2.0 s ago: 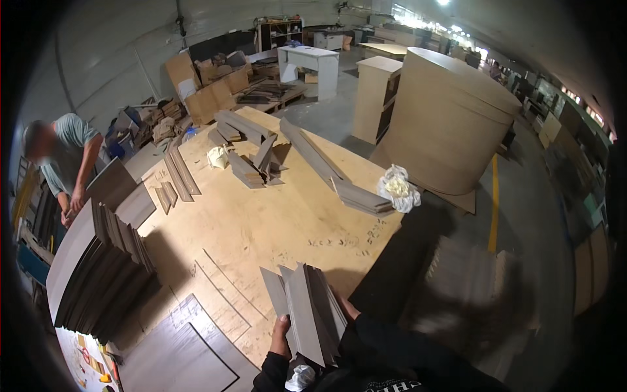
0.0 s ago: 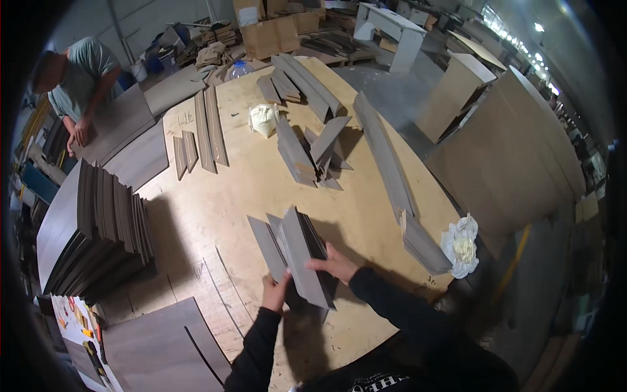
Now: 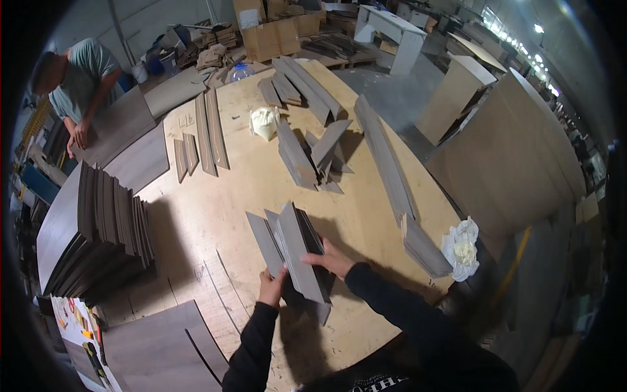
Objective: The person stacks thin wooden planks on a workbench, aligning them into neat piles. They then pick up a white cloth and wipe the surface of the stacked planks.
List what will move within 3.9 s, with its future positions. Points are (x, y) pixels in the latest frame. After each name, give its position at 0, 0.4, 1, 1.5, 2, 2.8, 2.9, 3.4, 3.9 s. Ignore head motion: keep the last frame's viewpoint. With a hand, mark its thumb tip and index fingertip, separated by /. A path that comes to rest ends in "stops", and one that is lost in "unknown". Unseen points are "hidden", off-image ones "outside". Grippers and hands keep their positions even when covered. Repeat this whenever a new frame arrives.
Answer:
bundle of short grey mitred planks: (293, 253) (267, 201) (281, 232) (263, 197) (256, 178) (269, 210) (272, 210) (270, 211) (265, 204)
single short grey mitred plank: hidden (323, 268) (323, 268) (323, 268) (323, 268) (322, 272) (319, 262) (322, 231) hidden
left hand: (284, 269)/(283, 270) (260, 217)/(263, 221) (273, 245)/(273, 243) (255, 207)/(256, 208) (250, 188)/(252, 194) (258, 221)/(259, 221) (259, 221)/(259, 220) (261, 221)/(260, 220) (253, 214)/(258, 216)
right hand: (304, 261)/(310, 238) (274, 204)/(291, 191) (290, 234)/(302, 215) (271, 194)/(286, 187) (266, 173)/(284, 174) (305, 260)/(315, 225) (307, 262)/(315, 227) (319, 227)/(318, 218) (281, 206)/(295, 209)

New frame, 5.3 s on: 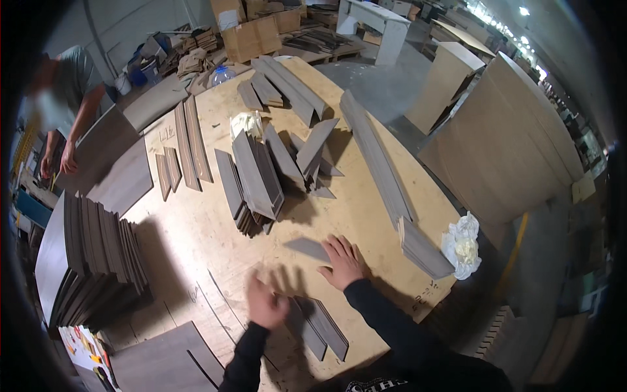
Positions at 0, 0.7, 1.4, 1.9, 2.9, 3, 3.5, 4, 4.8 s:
single short grey mitred plank: (312, 250) (317, 321) hidden hidden hidden hidden hidden hidden hidden
small stack of short grey planks: (319, 327) (315, 309) (329, 319) (224, 246) hidden hidden hidden hidden hidden
left hand: (279, 298)/(275, 271) (320, 341)/(300, 328) (329, 346)/(316, 333) (229, 256)/(218, 240) (388, 341)/(387, 330) (410, 343)/(410, 335) (453, 316)/(455, 311) (450, 317)/(450, 315) (456, 336)/(449, 332)
right hand: (322, 265)/(328, 242) (331, 341)/(339, 318) (335, 342)/(336, 335) (338, 329)/(334, 318) (405, 353)/(403, 354) (416, 349)/(414, 350) (450, 349)/(446, 350) (443, 357)/(436, 360) (455, 351)/(448, 353)

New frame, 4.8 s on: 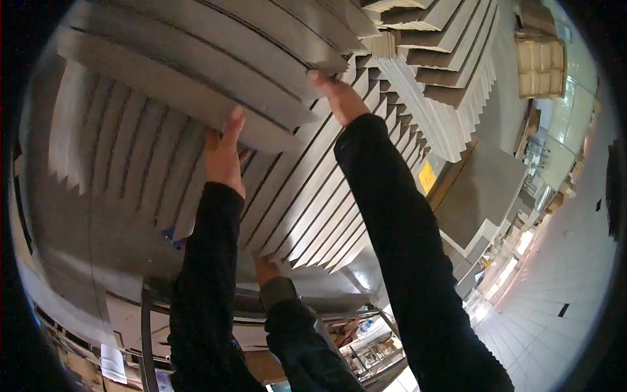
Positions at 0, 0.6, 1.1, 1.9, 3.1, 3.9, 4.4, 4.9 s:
bundle of long grey mitred planks: (191, 88) (108, 159) (107, 183) (155, 237) (100, 311) outside outside outside
fanned batch of long grey mitred planks: (220, 49) (136, 144) (129, 166) (177, 227) (131, 273) hidden outside outside
left hand: (235, 117)/(225, 114) (153, 223)/(157, 218) (161, 239)/(151, 230) (168, 262)/(161, 237) (250, 385)/(223, 350) outside outside outside
right hand: (307, 82)/(310, 79) (192, 223)/(214, 189) (168, 229)/(194, 190) (223, 262)/(221, 244) (283, 280)/(278, 261) outside outside outside

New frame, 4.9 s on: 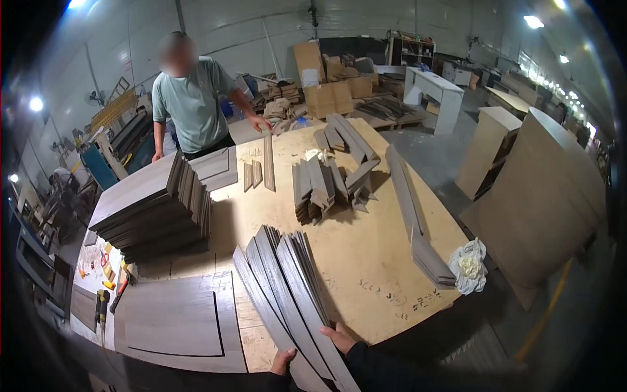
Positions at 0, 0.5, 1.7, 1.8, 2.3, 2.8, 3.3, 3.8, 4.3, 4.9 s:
bundle of long grey mitred planks: (274, 312) (279, 307) (282, 320) (282, 319) (288, 261) (463, 176) (485, 196) (446, 186) (417, 181) (400, 170)
fanned batch of long grey mitred planks: (310, 299) (324, 300) (351, 260) stops
left hand: (290, 348)/(296, 342) (289, 343)/(296, 340) (290, 368)/(271, 353) (287, 369)/(272, 353) (304, 373)/(278, 350) (476, 295)/(461, 271) (501, 245)/(483, 228) (466, 208)/(450, 205) (431, 202)/(418, 203) (410, 188)/(400, 192)
right hand: (321, 326)/(326, 323) (335, 319)/(341, 320) (296, 350)/(284, 355) (293, 351)/(282, 356) (310, 339)/(293, 337) (465, 255)/(453, 253) (486, 240)/(479, 237) (454, 205)/(446, 209) (428, 194)/(421, 199) (412, 175)/(404, 184)

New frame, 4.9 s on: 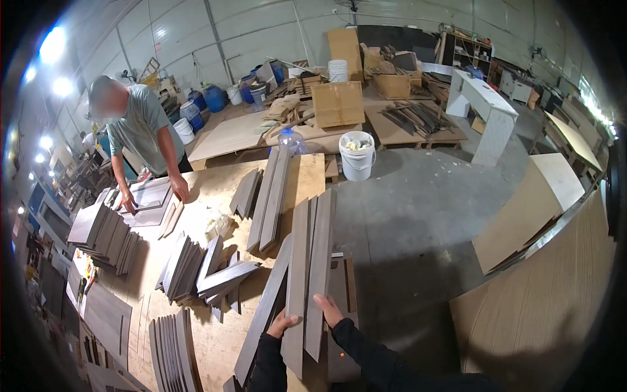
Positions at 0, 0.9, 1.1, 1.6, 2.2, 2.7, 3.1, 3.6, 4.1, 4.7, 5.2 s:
bundle of long grey mitred planks: (309, 277) (309, 254) (310, 254) (312, 258) (308, 262) (304, 267) (306, 264) (306, 256) (297, 243) (295, 236) (289, 256)
left hand: (294, 318)/(297, 307) (300, 282)/(297, 290) (307, 283)/(300, 288) (312, 286)/(303, 282) (314, 288)/(306, 281) (309, 294)/(303, 278) (310, 295)/(302, 281) (290, 292)/(289, 283) (280, 268)/(280, 261) (281, 289)/(264, 276) outside
right hand: (315, 296)/(316, 294) (322, 275)/(325, 265) (327, 276)/(331, 265) (337, 277)/(336, 266) (340, 285)/(340, 273) (339, 291)/(340, 278) (333, 292)/(337, 276) (311, 294)/(328, 275) (299, 272)/(315, 255) (290, 273)/(308, 253) (307, 264)/(318, 247)

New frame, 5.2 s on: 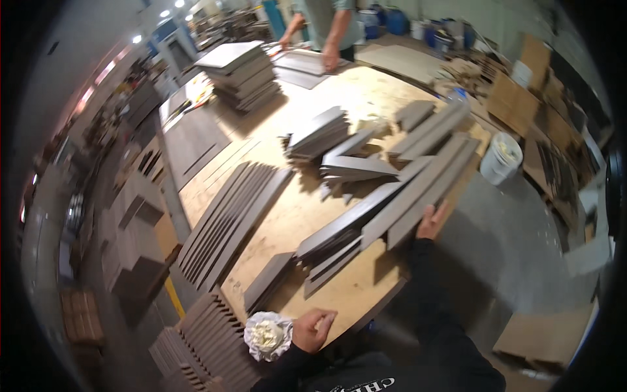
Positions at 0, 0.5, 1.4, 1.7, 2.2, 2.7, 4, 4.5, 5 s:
fanned batch of long grey mitred planks: (233, 223) (233, 223) (231, 223) (236, 212) (242, 210) (245, 218) (254, 199) (247, 207) (245, 207)
left hand: (334, 318)/(333, 312) (231, 356)/(230, 357) (206, 275)/(195, 243) (196, 254)/(192, 225) (185, 238)/(196, 230) (195, 217)/(200, 213) (202, 231)/(213, 217) (201, 228)/(209, 212) (200, 222)/(209, 207)
right hand: (429, 207)/(445, 201) (377, 285)/(397, 267) (201, 277)/(204, 262) (193, 261)/(199, 256) (201, 238)/(205, 240) (199, 239)/(217, 248) (228, 244)/(242, 247) (215, 235)/(227, 241) (216, 238)/(227, 243)

